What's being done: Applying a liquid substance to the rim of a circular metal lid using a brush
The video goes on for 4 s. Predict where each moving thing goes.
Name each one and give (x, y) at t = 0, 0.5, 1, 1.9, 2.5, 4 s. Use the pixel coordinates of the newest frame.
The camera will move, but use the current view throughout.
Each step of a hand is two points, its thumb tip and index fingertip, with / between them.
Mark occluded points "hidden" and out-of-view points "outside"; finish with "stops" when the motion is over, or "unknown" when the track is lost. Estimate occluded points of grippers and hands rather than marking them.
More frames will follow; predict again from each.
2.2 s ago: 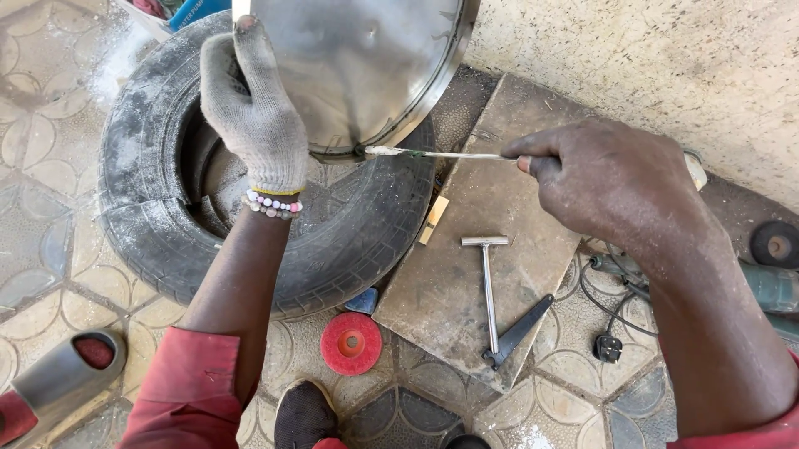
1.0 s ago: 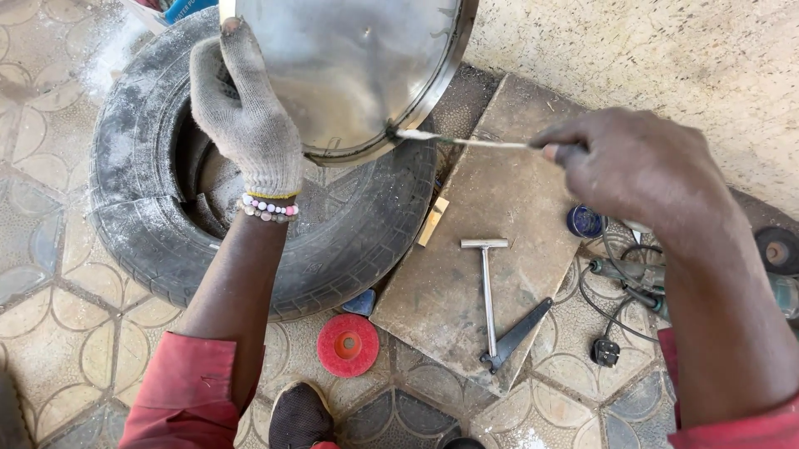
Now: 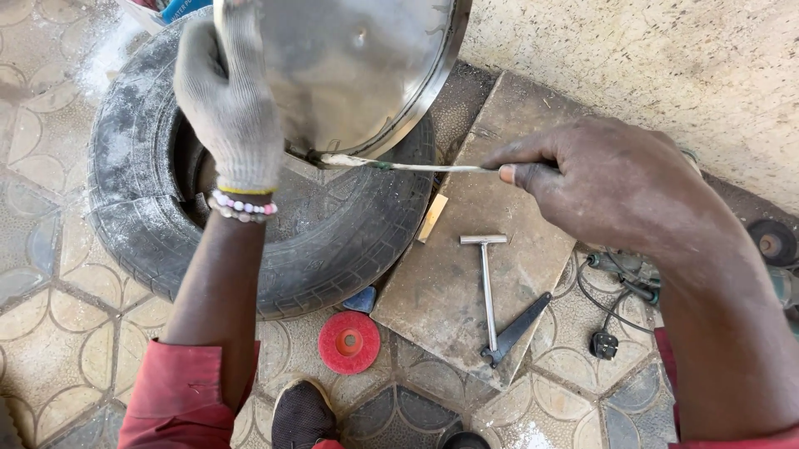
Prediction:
round shiny metal lid: (347, 34) (343, 41) (340, 40) (332, 41) (338, 41) (345, 33)
thin white-handled brush: (406, 166) (410, 164) (397, 183) (367, 157) (428, 155) (426, 159)
left hand: (237, 9)/(241, 63) (211, 11)/(233, 68) (203, 19)/(239, 51) (184, 26)/(207, 81) (199, 31)/(228, 61) (226, 23)/(246, 78)
right hand: (508, 166)/(481, 166) (493, 165)/(470, 164) (487, 185)/(472, 186) (482, 165)/(440, 169) (520, 154)/(491, 149) (517, 152)/(490, 159)

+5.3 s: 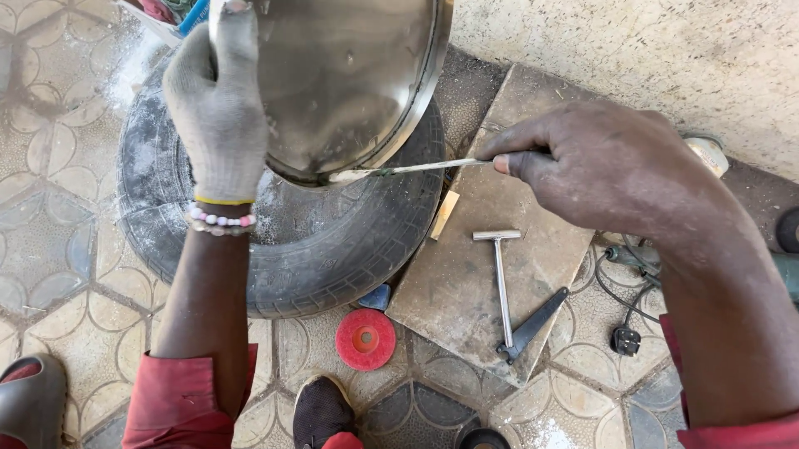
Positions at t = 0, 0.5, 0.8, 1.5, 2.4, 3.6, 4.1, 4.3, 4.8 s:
round shiny metal lid: (335, 52) (363, 33) (376, 36) (357, 52) (357, 46) (350, 46) stops
thin white-handled brush: (409, 168) (447, 162) (455, 153) (414, 161) (471, 114) (406, 162) (474, 124) (444, 144) (478, 143)
left hand: (234, 8)/(238, 79) (247, 82)/(275, 105) outside/(247, 56) (222, 25)/(236, 97) (238, 28)/(255, 95) (221, 34)/(240, 109) (220, 38)/(248, 102) (221, 26)/(251, 92) (227, 16)/(242, 94)
right hand: (503, 154)/(476, 154) (534, 154)/(517, 158) (543, 148)/(517, 153) (513, 152)/(484, 150) (571, 104)/(550, 108) (496, 158)/(480, 165) (563, 137)/(538, 140) (530, 134)/(507, 143) (562, 137)/(544, 146)

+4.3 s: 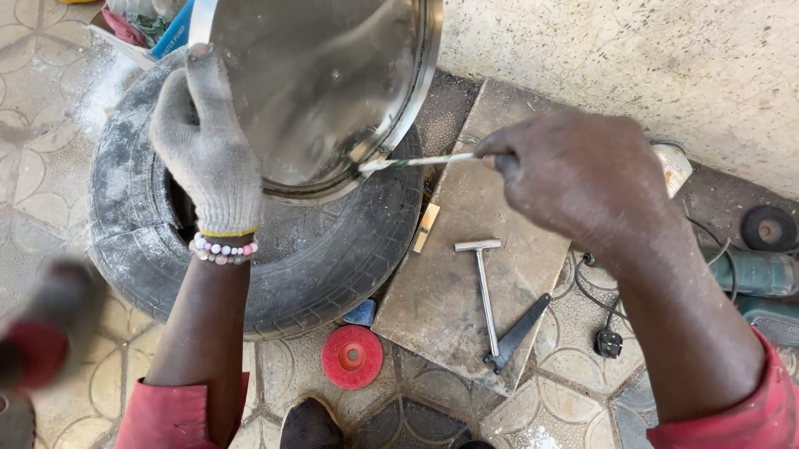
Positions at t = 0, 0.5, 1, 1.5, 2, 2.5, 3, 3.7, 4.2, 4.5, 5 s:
round shiny metal lid: (320, 71) (322, 68) (316, 69) (326, 51) (333, 64) (328, 70) (323, 45) (320, 60) (314, 67) (310, 70) (302, 68)
thin white-handled brush: (422, 161) (455, 159) (467, 137) (492, 113) (402, 183) (414, 173) (464, 129) (395, 183) (377, 181) (405, 177) (406, 157)
left hand: (196, 53)/(228, 115) (201, 43)/(218, 117) (197, 14)/(202, 98) (208, 23)/(236, 78) (215, 81)/(245, 117) (214, 95)/(238, 128) (213, 35)/(236, 81) (204, 71)/(230, 128) (183, 60)/(217, 127) (196, 58)/(215, 124) (197, 22)/(185, 98)
right hand: (503, 150)/(484, 158) (534, 152)/(519, 160) (556, 129)/(539, 134) (578, 116)/(572, 118) (494, 196)/(476, 193) (500, 160)/(480, 161) (543, 133)/(536, 137) (492, 189)/(466, 185) (481, 182)/(454, 179) (488, 172)/(474, 174) (502, 155)/(489, 154)

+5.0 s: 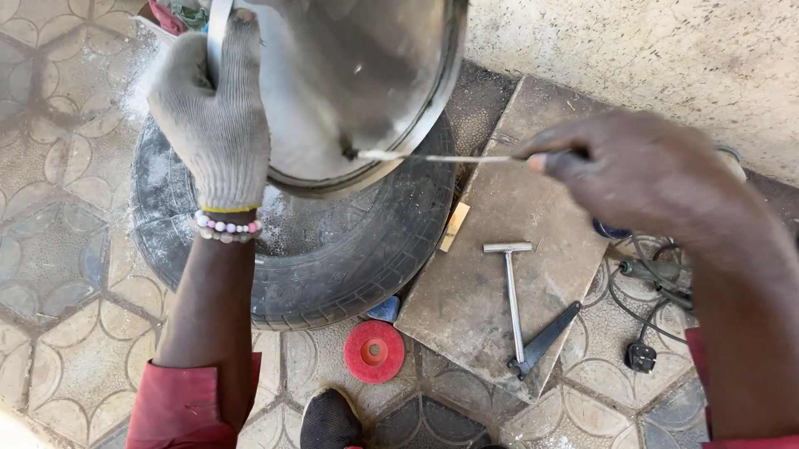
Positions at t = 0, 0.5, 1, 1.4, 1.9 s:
thin white-handled brush: (439, 158) (448, 180) (432, 185) (475, 141) (452, 176)
left hand: (241, 17)/(225, 93) (244, 82)/(266, 128) (245, 93)/(273, 104) (247, 96)/(271, 118) (245, 46)/(265, 93)
right hand: (541, 161)/(526, 159) (543, 186)/(515, 180) (540, 184)/(508, 190) (571, 134)/(542, 128) (567, 172)/(527, 188)

